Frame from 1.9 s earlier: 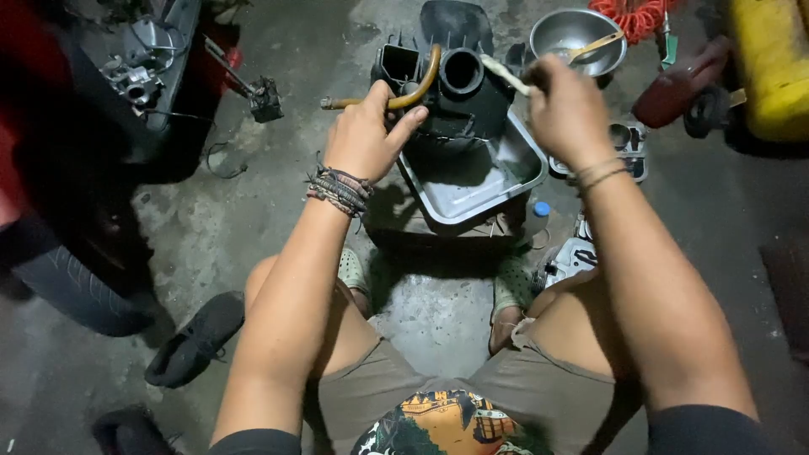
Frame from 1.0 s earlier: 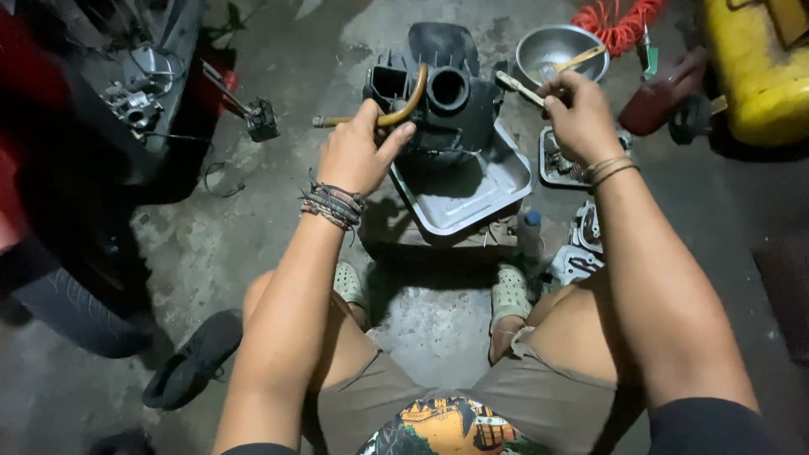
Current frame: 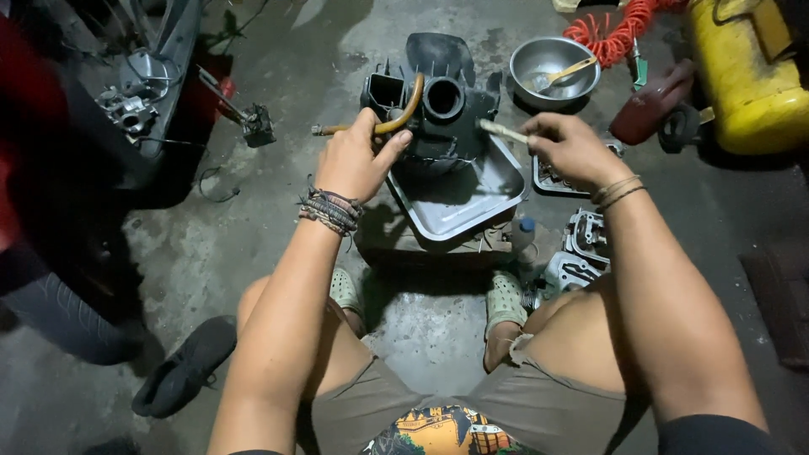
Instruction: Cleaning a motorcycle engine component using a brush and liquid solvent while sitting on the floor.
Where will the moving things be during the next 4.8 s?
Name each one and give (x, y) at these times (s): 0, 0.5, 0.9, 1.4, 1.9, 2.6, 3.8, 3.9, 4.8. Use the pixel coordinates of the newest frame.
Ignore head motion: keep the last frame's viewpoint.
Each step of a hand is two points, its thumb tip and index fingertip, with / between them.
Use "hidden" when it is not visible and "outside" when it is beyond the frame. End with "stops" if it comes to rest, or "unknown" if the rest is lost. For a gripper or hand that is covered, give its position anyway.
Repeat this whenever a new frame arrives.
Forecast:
pale cream toothbrush: (516, 136) (525, 130) (504, 156) (535, 116) (507, 93) (503, 139) (460, 155) (485, 147) (508, 116)
right hand: (531, 146)/(521, 137) (537, 135)/(530, 132) (520, 160)/(512, 160) (547, 124)/(536, 118) (528, 97)/(525, 89) (520, 146)/(518, 139) (480, 153)/(481, 150) (512, 161)/(510, 137) (538, 123)/(540, 110)

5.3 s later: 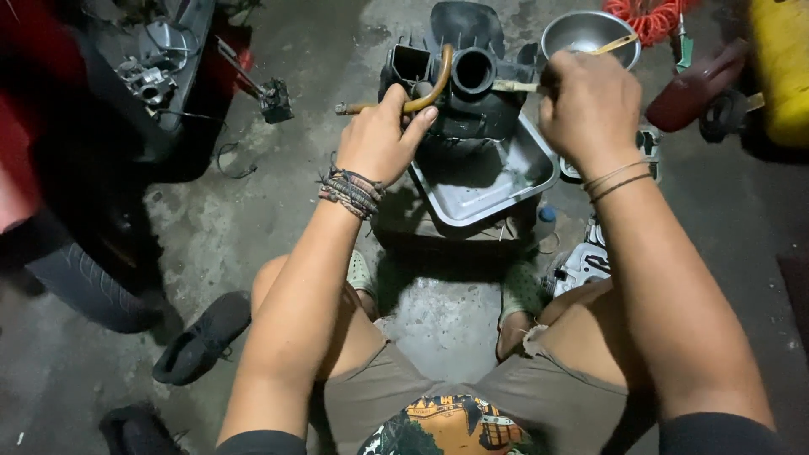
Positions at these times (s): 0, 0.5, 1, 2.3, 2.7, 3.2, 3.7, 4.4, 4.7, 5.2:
pale cream toothbrush: (528, 87) (484, 107) (448, 95) (465, 110) (443, 135) (456, 134) (460, 141) (472, 140) (474, 142) (512, 131)
left hand: (428, 112)/(400, 120) (431, 121)/(399, 107) (428, 110)/(398, 103) (426, 112)/(398, 110) (428, 114)/(399, 111) (424, 118)/(398, 117) (419, 122)/(401, 109) (422, 109)/(407, 95) stops
right hand: (554, 91)/(556, 83) (512, 121)/(513, 108) (469, 126)/(467, 109) (488, 146)/(473, 111) (473, 170)/(456, 133) (487, 167)/(466, 131) (504, 174)/(474, 139) (517, 165)/(486, 140) (513, 164)/(490, 141) (558, 152)/(526, 131)

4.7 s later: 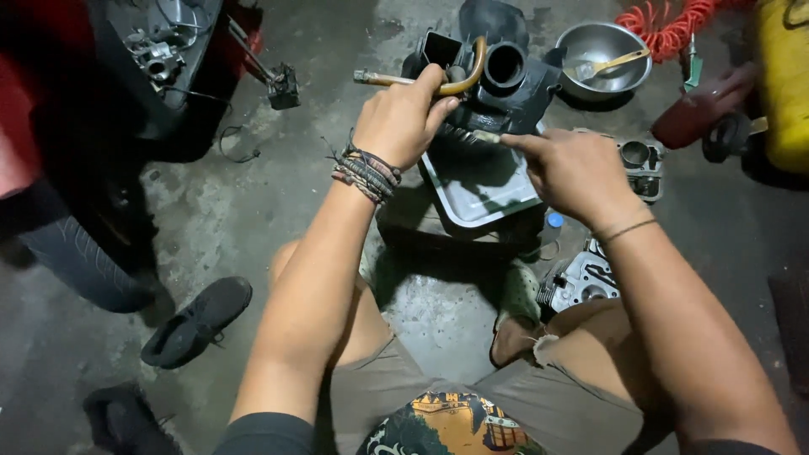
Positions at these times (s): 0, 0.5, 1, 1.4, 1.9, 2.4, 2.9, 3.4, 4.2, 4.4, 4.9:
pale cream toothbrush: (496, 138) (535, 129) (552, 141) (525, 138) (507, 134) (511, 134) (515, 135) (486, 121) (538, 121) (516, 117) (541, 106)
left hand: (449, 100)/(433, 89) (449, 100)/(431, 89) (451, 99)/(433, 89) (448, 95)/(430, 85) (451, 96)/(432, 86) (432, 91)/(433, 71) (414, 85)/(412, 71) (418, 89)/(417, 75) (429, 93)/(411, 77) (436, 94)/(416, 83) (432, 95)/(414, 86)
right hand: (534, 162)/(512, 138) (581, 153)/(550, 131) (593, 149)/(592, 132) (564, 145)/(568, 136) (536, 127)/(543, 131) (535, 128)/(540, 129) (541, 130)/(553, 130) (503, 118)/(510, 118) (571, 125)/(586, 127) (537, 122)/(548, 117) (570, 106)/(594, 114)

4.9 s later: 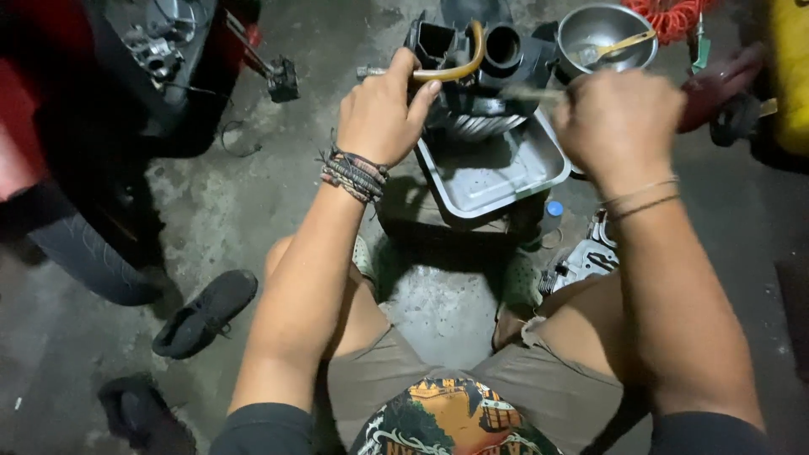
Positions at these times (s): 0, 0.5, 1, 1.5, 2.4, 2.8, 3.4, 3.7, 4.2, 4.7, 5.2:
pale cream toothbrush: (541, 95) (539, 113) (521, 97) (496, 84) (517, 103) (527, 105) (553, 93) (542, 93) (521, 73) (494, 117) (547, 88)
right hand: (570, 94)/(595, 103) (568, 119)/(576, 119) (545, 107)/(541, 108) (507, 102)/(512, 113) (542, 114)/(547, 126) (556, 112)/(564, 112) (576, 102)/(592, 112) (568, 98)/(582, 103) (554, 73)/(563, 77) (505, 122)/(499, 146) (575, 97)/(576, 104)

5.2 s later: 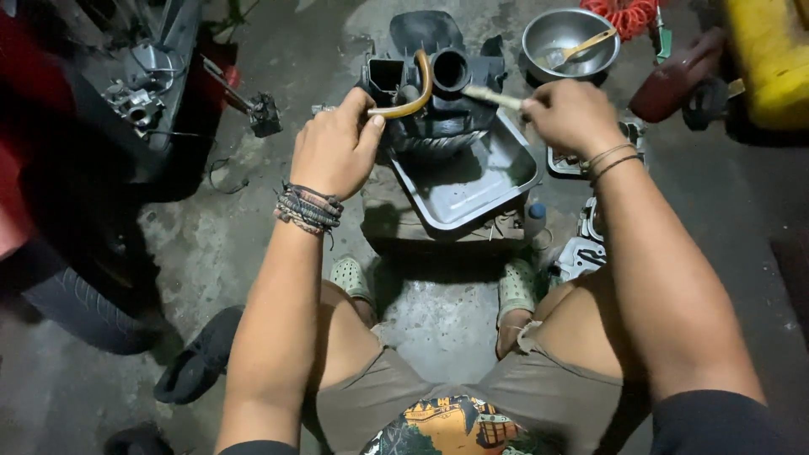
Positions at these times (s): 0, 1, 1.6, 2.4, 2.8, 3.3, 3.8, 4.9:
pale cream toothbrush: (504, 100) (505, 93) (501, 111) (540, 91) (529, 97) (516, 99) (524, 89) (481, 125)
left hand: (373, 120)/(363, 113) (382, 126)/(369, 135) (381, 127)/(371, 138) (377, 150)/(369, 167) (375, 150)/(366, 168) (378, 153)/(366, 172) stops
right hand: (531, 105)/(534, 111) (505, 123)/(503, 132) (508, 134)/(502, 154) (550, 93)/(553, 113) (529, 102)/(541, 124) (521, 105)/(534, 126) (533, 95)/(546, 115) (489, 130)/(514, 140)

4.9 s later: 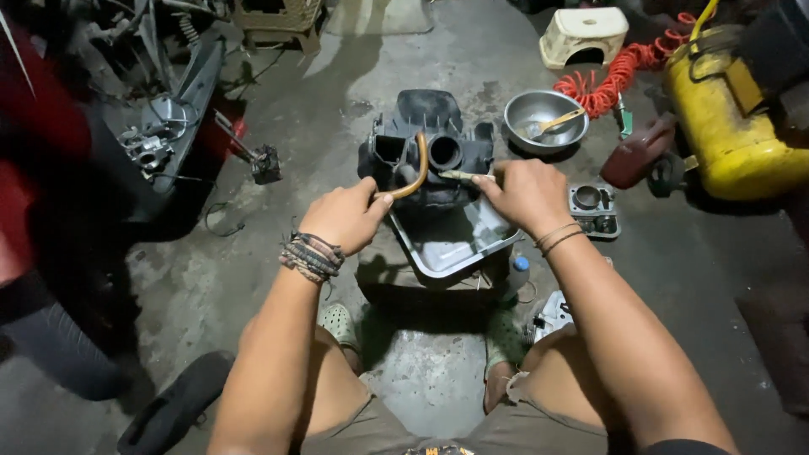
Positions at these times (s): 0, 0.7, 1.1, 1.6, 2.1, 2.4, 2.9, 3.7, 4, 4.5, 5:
pale cream toothbrush: (470, 177) (447, 206) (415, 206) (439, 187) (460, 179) (462, 185) (461, 181) (484, 124) (517, 160) (494, 219) (462, 219)
left hand: (383, 197)/(370, 211) (390, 198)/(375, 209) (394, 201)/(381, 215) (393, 198)/(378, 213) (394, 204)/(380, 219) (389, 207)/(376, 223) (390, 209)/(373, 220) (385, 201)/(368, 211) (376, 201)/(359, 206) (372, 199)/(353, 201) (374, 200)/(357, 207)
right hand: (478, 182)/(499, 191) (456, 211)/(468, 224) (424, 215)/(433, 231) (451, 190)/(464, 200) (470, 183)/(482, 187) (478, 189)/(486, 193) (480, 184)/(497, 191) (497, 126)/(516, 119) (539, 165)/(548, 166) (515, 217)/(512, 217) (484, 221)/(485, 219)

